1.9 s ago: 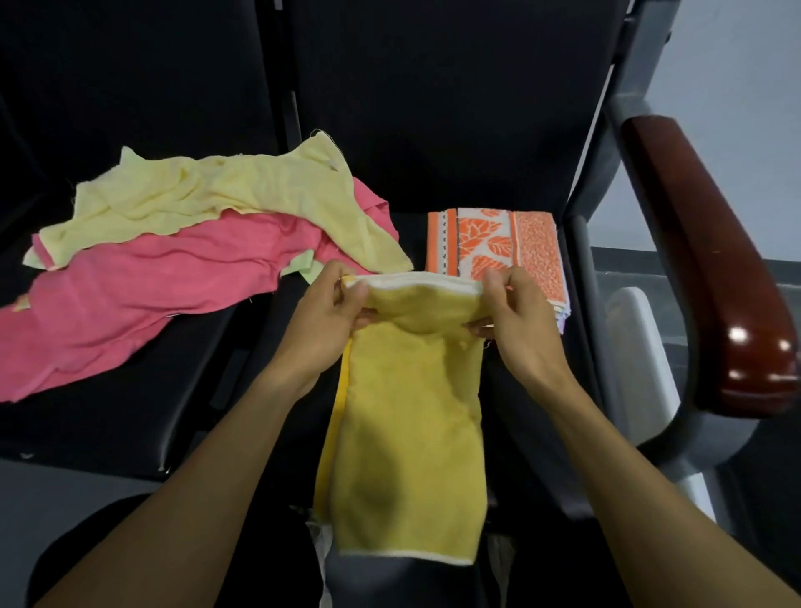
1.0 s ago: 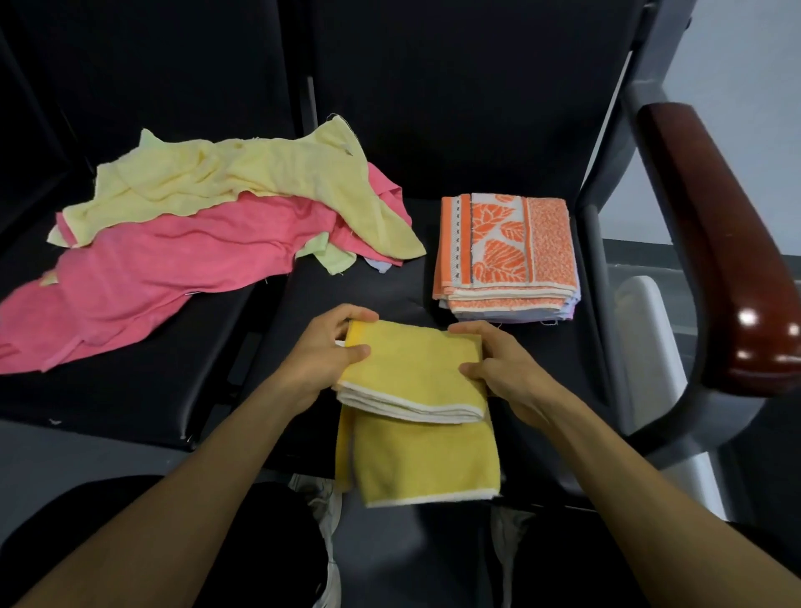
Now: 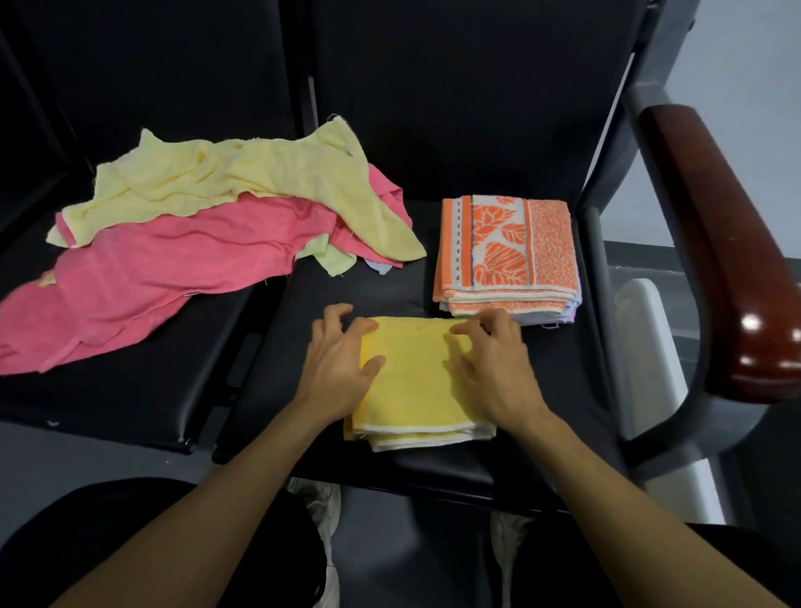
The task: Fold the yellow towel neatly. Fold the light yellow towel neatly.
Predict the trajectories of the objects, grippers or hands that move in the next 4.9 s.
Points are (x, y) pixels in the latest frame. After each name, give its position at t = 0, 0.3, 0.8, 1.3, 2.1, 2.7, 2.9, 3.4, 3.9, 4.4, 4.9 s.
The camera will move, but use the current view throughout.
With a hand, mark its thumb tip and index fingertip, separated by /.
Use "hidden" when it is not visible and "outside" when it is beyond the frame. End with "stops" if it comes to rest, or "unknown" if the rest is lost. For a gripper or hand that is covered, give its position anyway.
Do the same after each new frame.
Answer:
yellow towel with white trim: (417, 379) (417, 379) (413, 397) (425, 327) (500, 248) (505, 233) (506, 231) (512, 215) stops
light yellow towel: (244, 169) (244, 169) (244, 169) (244, 169) (244, 169) (244, 169) (244, 169) (244, 169) (244, 169) (244, 171) (241, 200)
left hand: (380, 354)/(374, 322) (402, 373)/(385, 327) (375, 362)/(360, 320) (396, 308)/(374, 264) (470, 248)/(466, 210) (477, 275)/(467, 231) (482, 282)/(471, 231) (462, 278)/(455, 217) (325, 279)/(333, 244) (322, 263)/(327, 228) (374, 262)/(367, 227)
right hand: (452, 355)/(454, 329) (427, 377)/(449, 333) (445, 367)/(465, 321) (470, 306)/(452, 305) (559, 255)/(549, 223) (494, 279)/(504, 235) (502, 297)/(502, 233) (500, 276)/(498, 221) (365, 258)/(357, 228) (365, 259)/(366, 253) (399, 234)/(386, 235)

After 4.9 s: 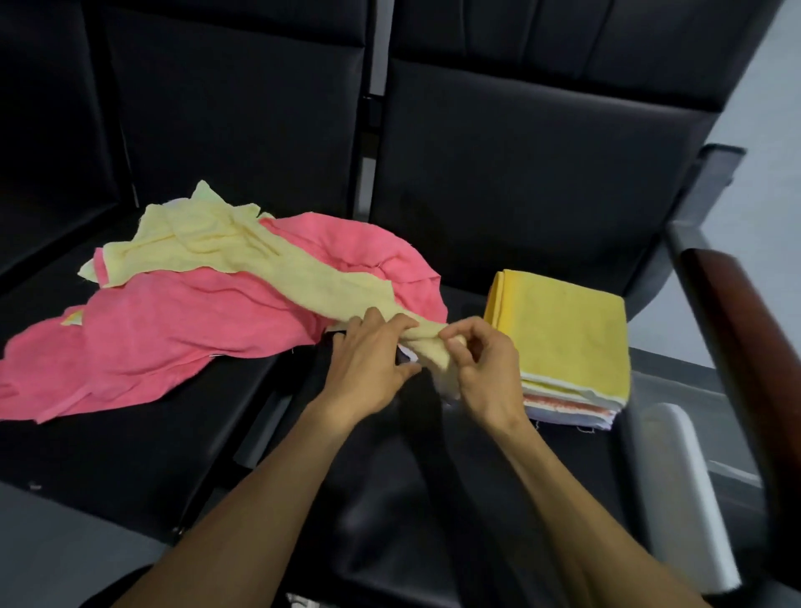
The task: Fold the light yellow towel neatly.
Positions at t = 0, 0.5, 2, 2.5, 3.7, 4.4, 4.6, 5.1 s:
light yellow towel: (288, 270) (277, 326) (287, 321) (294, 318) (336, 342) (367, 356) (368, 368) (375, 375)
left hand: (418, 360)/(416, 322) (476, 398)/(480, 408) (485, 385)/(479, 396) (468, 365)/(469, 374) (470, 375)/(470, 382) (467, 374)/(466, 381) (484, 388)/(484, 394) (496, 390)/(484, 389)
right hand: (451, 339)/(439, 339) (511, 386)/(508, 380) (472, 406)/(479, 378) (513, 366)/(512, 378) (494, 382)/(500, 371) (527, 368)/(529, 375) (475, 392)/(478, 392) (498, 373)/(497, 398)

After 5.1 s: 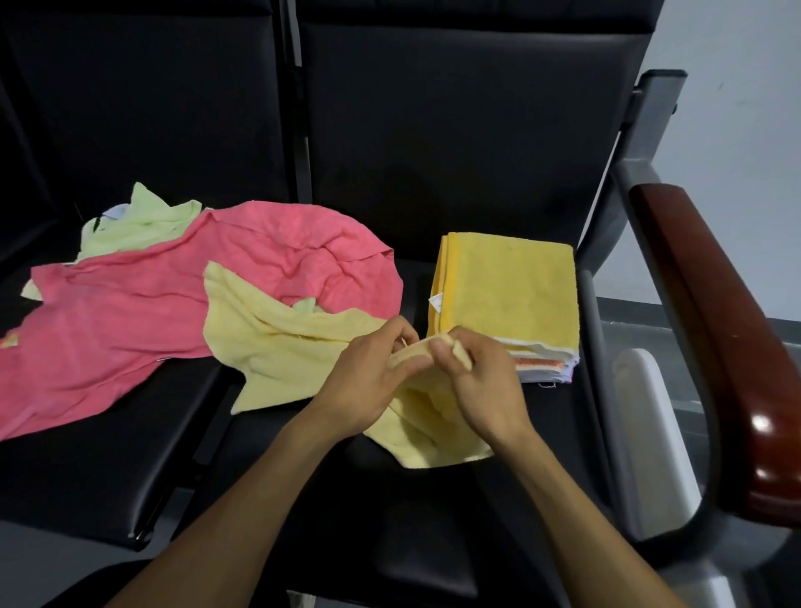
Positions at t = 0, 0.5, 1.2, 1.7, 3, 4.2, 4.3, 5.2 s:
light yellow towel: (325, 357) (382, 408) (408, 414) (430, 414) (413, 409) (406, 406) (406, 405) (361, 405)
left hand: (431, 356)/(419, 356) (403, 333)/(418, 328) (407, 335)/(403, 333) (450, 390)/(429, 375) (411, 337)/(430, 336) (413, 337)/(414, 342) (403, 332)/(406, 340) (318, 337)/(318, 347)
right hand: (431, 338)/(435, 363) (393, 389)/(391, 375) (399, 370)/(394, 380) (439, 340)/(420, 357) (437, 359)/(423, 330) (426, 356)/(432, 352) (420, 356)/(440, 373) (404, 372)/(434, 401)

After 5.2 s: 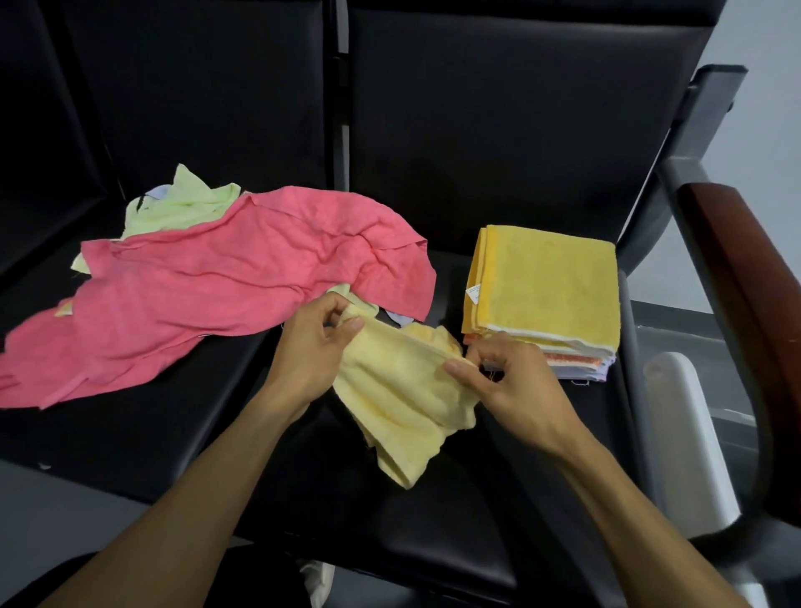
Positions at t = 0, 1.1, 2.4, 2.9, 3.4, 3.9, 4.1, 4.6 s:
light yellow towel: (400, 389) (397, 389) (414, 387) (418, 380) (422, 376) (426, 372) (444, 369) (466, 467)
left hand: (360, 321)/(359, 330) (330, 313)/(334, 319) (307, 313)/(315, 318) (305, 307)/(317, 315) (307, 306)/(318, 315) (298, 295)/(309, 301) (260, 253)/(272, 260) (25, 53)/(50, 95)
right hand: (447, 359)/(474, 389) (466, 413)/(493, 410) (582, 408)/(590, 405) (587, 388)/(598, 391) (603, 363)/(599, 380) (642, 342)/(641, 358) (714, 307)/(710, 325) outside

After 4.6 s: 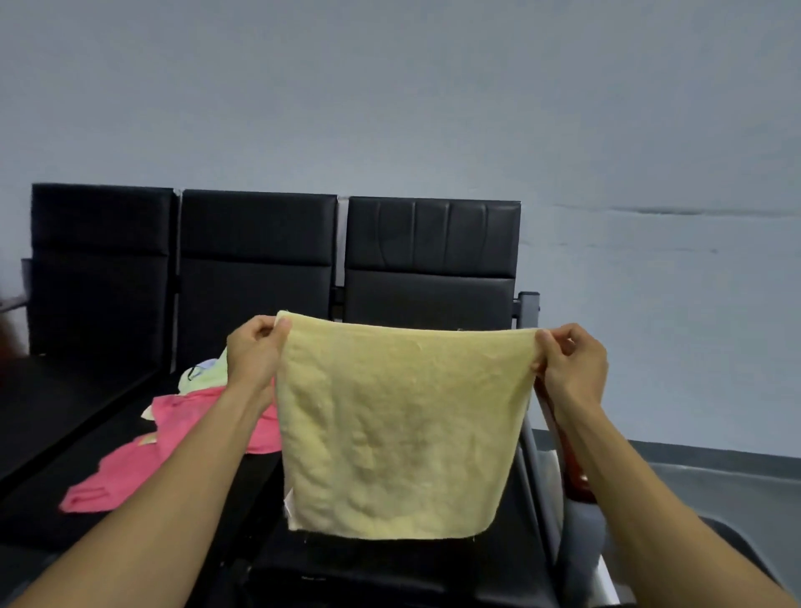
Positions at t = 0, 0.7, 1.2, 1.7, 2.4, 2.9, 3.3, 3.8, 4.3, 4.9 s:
light yellow towel: (400, 426) (399, 463) (411, 511) (411, 514) (412, 537) (414, 537) (413, 541) (409, 544) stops
left hand: (287, 319)/(293, 329) (269, 375)/(272, 389) (308, 414)/(306, 428) (333, 409)/(334, 422) (400, 451)/(395, 456) (409, 456)/(401, 459) (412, 462)/(393, 461) (408, 471)/(395, 468) (409, 471)/(397, 466) (393, 467)/(387, 461)
right hand: (542, 335)/(539, 345) (548, 381)/(544, 389) (523, 424)/(519, 431) (503, 423)/(500, 431) (421, 443)/(421, 450) (412, 451)/(409, 454) (422, 455)/(411, 456) (409, 470)/(403, 458) (405, 471)/(409, 462) (408, 470)/(417, 474)

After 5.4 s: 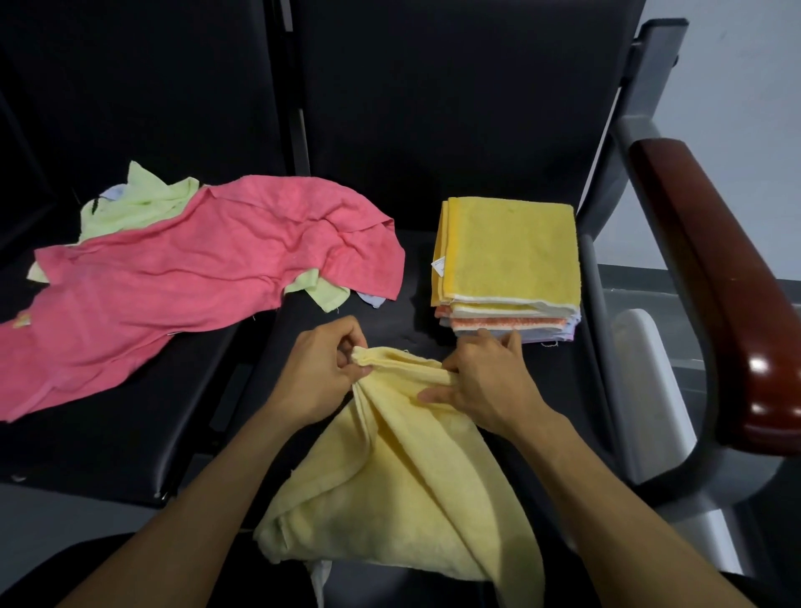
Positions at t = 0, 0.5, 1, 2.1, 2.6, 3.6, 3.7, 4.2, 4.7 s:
light yellow towel: (407, 470) (398, 462) (398, 462) (397, 451) (386, 459) (416, 497) (447, 547) outside (436, 495)
left hand: (368, 367)/(360, 360) (344, 355)/(337, 350) (340, 350)/(336, 347) (343, 339)/(346, 332) (326, 286)/(342, 288) (180, 120)/(194, 95) (182, 170)/(195, 151) (169, 363)/(199, 365) (342, 342)/(361, 350)
right hand: (412, 388)/(440, 375) (454, 356)/(454, 368) (448, 354)/(468, 389) (469, 347)/(470, 349) (506, 297)/(508, 300) outside outside outside (568, 346)/(568, 355)

